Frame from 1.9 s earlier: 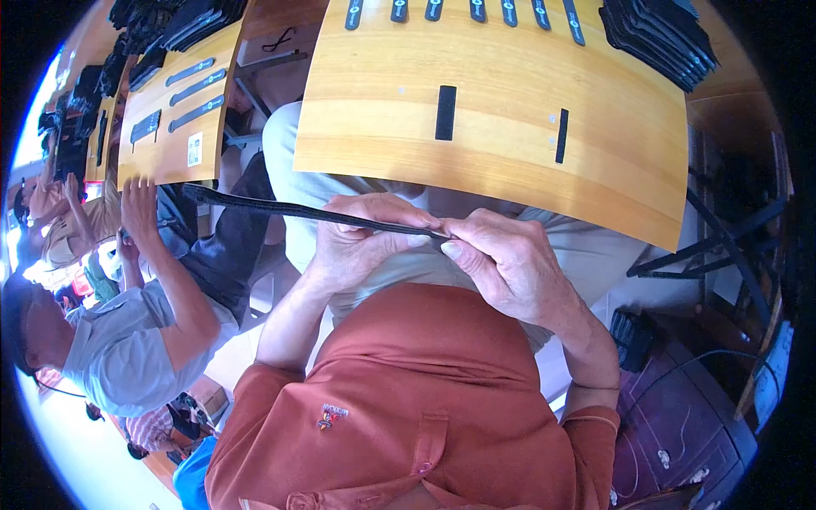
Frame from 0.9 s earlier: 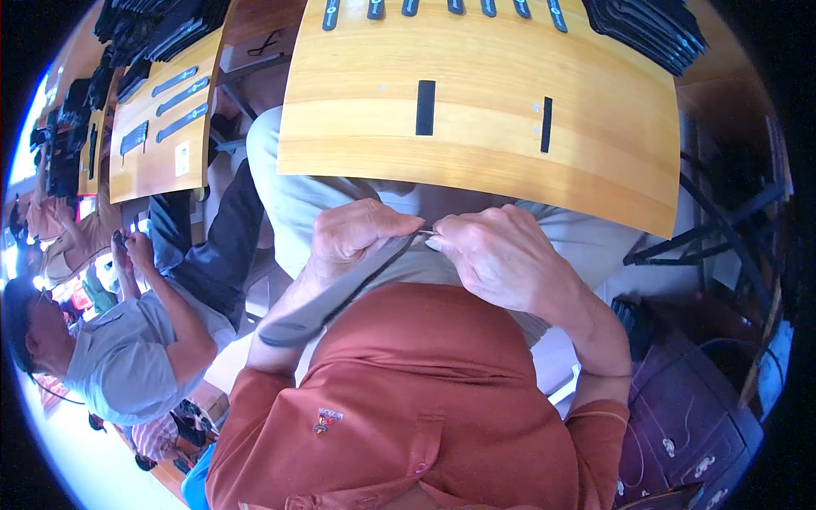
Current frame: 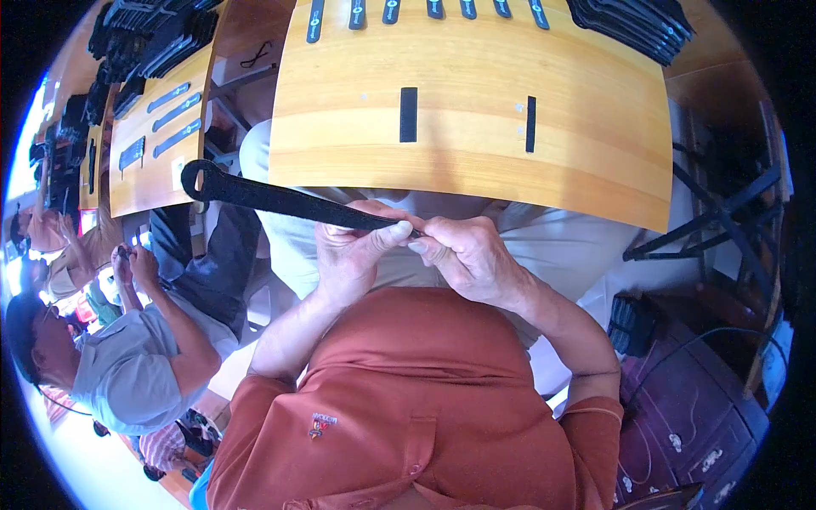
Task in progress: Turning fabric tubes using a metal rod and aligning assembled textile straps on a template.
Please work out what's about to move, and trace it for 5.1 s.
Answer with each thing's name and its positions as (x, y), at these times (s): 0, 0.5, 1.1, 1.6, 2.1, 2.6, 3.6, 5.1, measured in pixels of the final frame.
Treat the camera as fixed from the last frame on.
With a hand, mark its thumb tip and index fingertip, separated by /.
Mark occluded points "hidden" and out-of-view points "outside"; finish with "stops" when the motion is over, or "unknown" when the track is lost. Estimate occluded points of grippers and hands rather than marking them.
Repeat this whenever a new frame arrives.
gray hook-and-loop strap with logo: (300, 204) (314, 157) (338, 147) (355, 137) (363, 132) (354, 140) (354, 220) (310, 207)
gray hook-and-loop strap with logo: hidden hidden hidden hidden hidden hidden (688, 104) (586, 107)
small metal tool with purple handle: (421, 235) hidden hidden (447, 232) (432, 249) (457, 259) (765, 179) (475, 252)
left hand: (402, 230)/(404, 217) (404, 216)/(394, 186) (406, 217)/(400, 208) (407, 222)/(402, 212) (402, 221)/(397, 211) (411, 243)/(400, 246) (355, 328)/(346, 333) (400, 258)/(401, 241)
right hand: (414, 246)/(423, 247) (419, 226)/(420, 207) (431, 228)/(420, 202) (427, 226)/(418, 205) (419, 226)/(415, 211) (426, 236)/(428, 227) (743, 138)/(743, 128) (507, 238)/(509, 211)

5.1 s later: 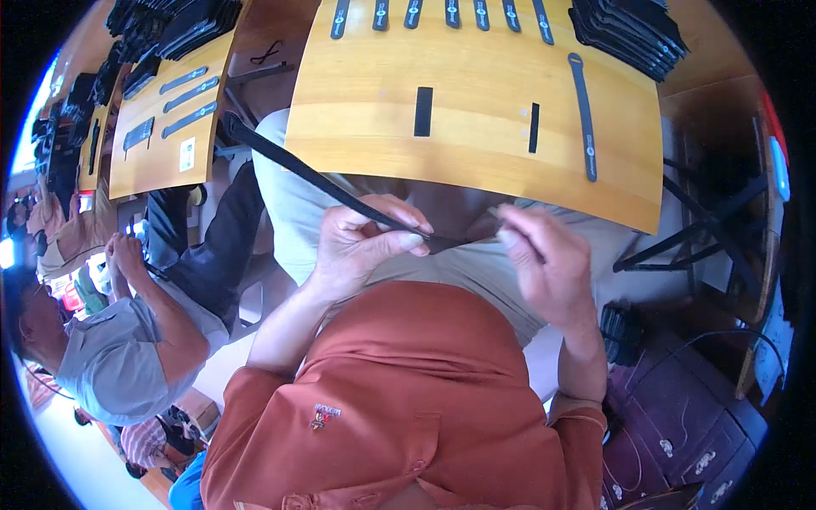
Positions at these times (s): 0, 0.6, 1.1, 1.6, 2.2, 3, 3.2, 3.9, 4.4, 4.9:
gray hook-and-loop strap with logo: (329, 187) (324, 193) (317, 209) (346, 237) (310, 199) (362, 125) (391, 123) (385, 159) (398, 228) (383, 188)
small metal tool with purple handle: (482, 240) (440, 246) (441, 245) (444, 249) (434, 229) hidden hidden (478, 274) hidden hidden
left hand: (411, 242)/(414, 225) (415, 246)/(418, 230) (419, 250)/(417, 235) (426, 260)/(428, 247) (415, 221)/(411, 205) (425, 213)/(416, 205) (423, 228)/(420, 221) (426, 263)/(427, 255) (413, 310)/(409, 305) (414, 296)/(410, 289)
right hand: (512, 228)/(515, 202) (454, 260)/(448, 235) (457, 260)/(450, 239) (468, 261)/(456, 248) (433, 239)/(428, 217) (444, 228)/(433, 201) (450, 240)/(435, 220) (428, 271)/(432, 238) (493, 211)/(499, 206) (399, 317)/(401, 281)

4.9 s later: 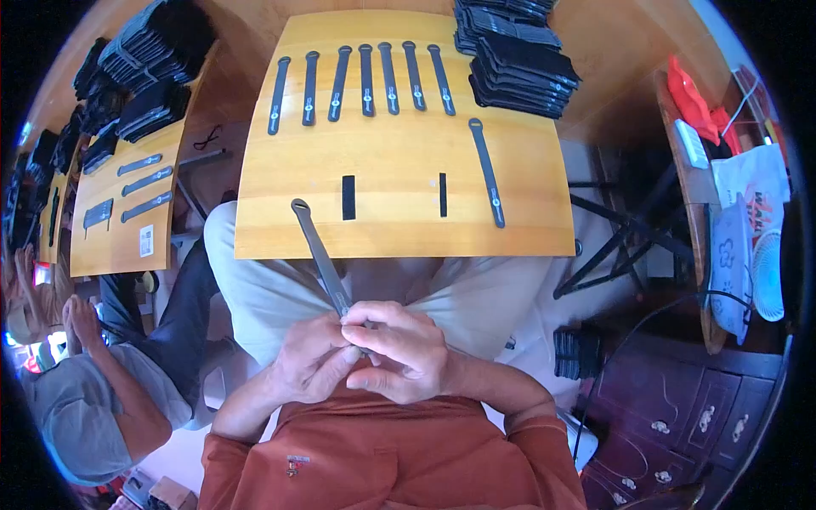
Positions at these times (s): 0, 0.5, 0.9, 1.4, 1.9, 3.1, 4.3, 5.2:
gray hook-and-loop strap with logo: (324, 265) (377, 330) (396, 342) (361, 340) (358, 346) (375, 328) (425, 272) (386, 233)
gray hook-and-loop strap with logo: hidden hidden (622, 128) (530, 159) (521, 172) stops
small metal tool with purple handle: hidden hidden (633, 200) hidden hidden (555, 140) (541, 124) (541, 124)
left hand: (362, 351)/(358, 346) (370, 375)/(363, 372) (336, 437)/(329, 433) (338, 418)/(326, 417) (345, 411)/(332, 410) (366, 386)/(353, 388) (359, 304)/(369, 288) (324, 234)/(331, 221)
right hand: (352, 368)/(348, 337) (418, 283)/(415, 282) (662, 145)/(653, 147) (545, 196)/(547, 189) (530, 225)/(533, 213) (561, 148)/(557, 135) (453, 263)/(449, 243) (459, 241)/(452, 231)

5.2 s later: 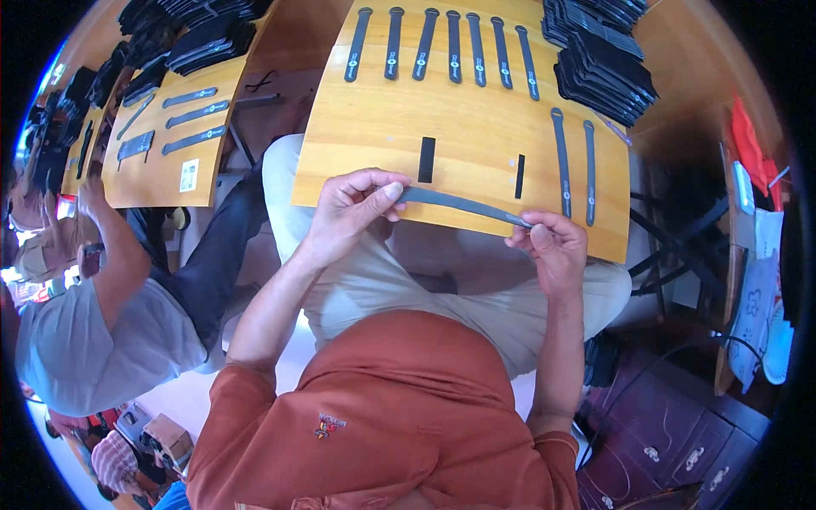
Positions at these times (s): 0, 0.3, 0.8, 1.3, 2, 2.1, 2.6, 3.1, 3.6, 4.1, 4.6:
gray hook-and-loop strap with logo: (462, 204) (467, 194) (477, 161) stops
left hand: (398, 193)/(405, 181) (397, 185)/(397, 175) (414, 147)/(412, 149) (413, 142)/(409, 145) (412, 146)/(409, 145) stops
right hand: (531, 226)/(525, 215) (522, 208)/(523, 196) (535, 179)/(533, 173) (537, 170)/(535, 166) (540, 167)/(541, 163) (541, 169)/(542, 164) (541, 171)/(542, 164) stops

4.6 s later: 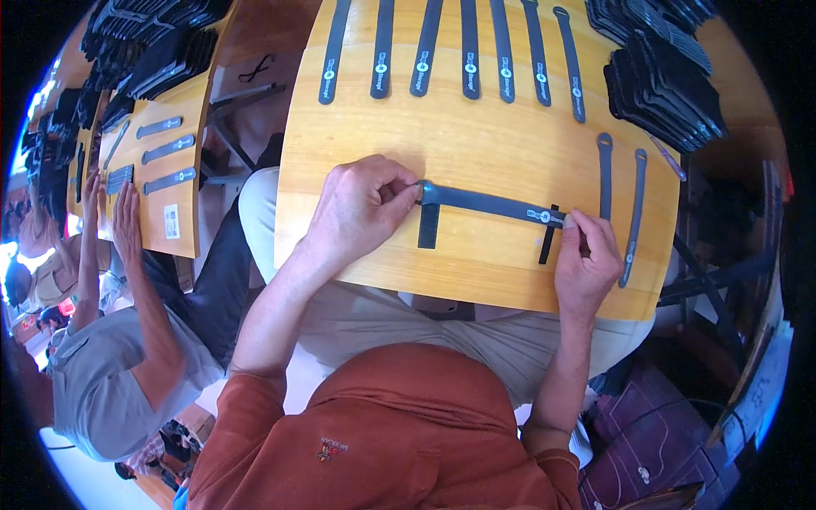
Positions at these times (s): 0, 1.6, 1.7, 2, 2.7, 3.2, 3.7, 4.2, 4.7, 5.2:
gray hook-and-loop strap with logo: (606, 194) (606, 194) (606, 194) (606, 194) (604, 200) (598, 265) (539, 353) (482, 311) (492, 248) (496, 218)
left hand: (415, 192)/(408, 185) (411, 191)/(422, 184) (411, 193)/(421, 185) (427, 234)/(434, 184) (408, 232)/(413, 176) (457, 326)/(469, 310) (541, 349)/(545, 338) (442, 278)/(448, 271) (414, 222)/(419, 221) (413, 200)/(415, 191)
right hand: (572, 221)/(574, 212) (504, 244)/(536, 200) (505, 243)/(537, 200) (503, 240)/(539, 195) (561, 254)/(591, 232) (567, 316)/(584, 303) (526, 377)/(528, 376) (524, 343)/(526, 337) (550, 272)/(559, 255) (570, 241)/(572, 222)

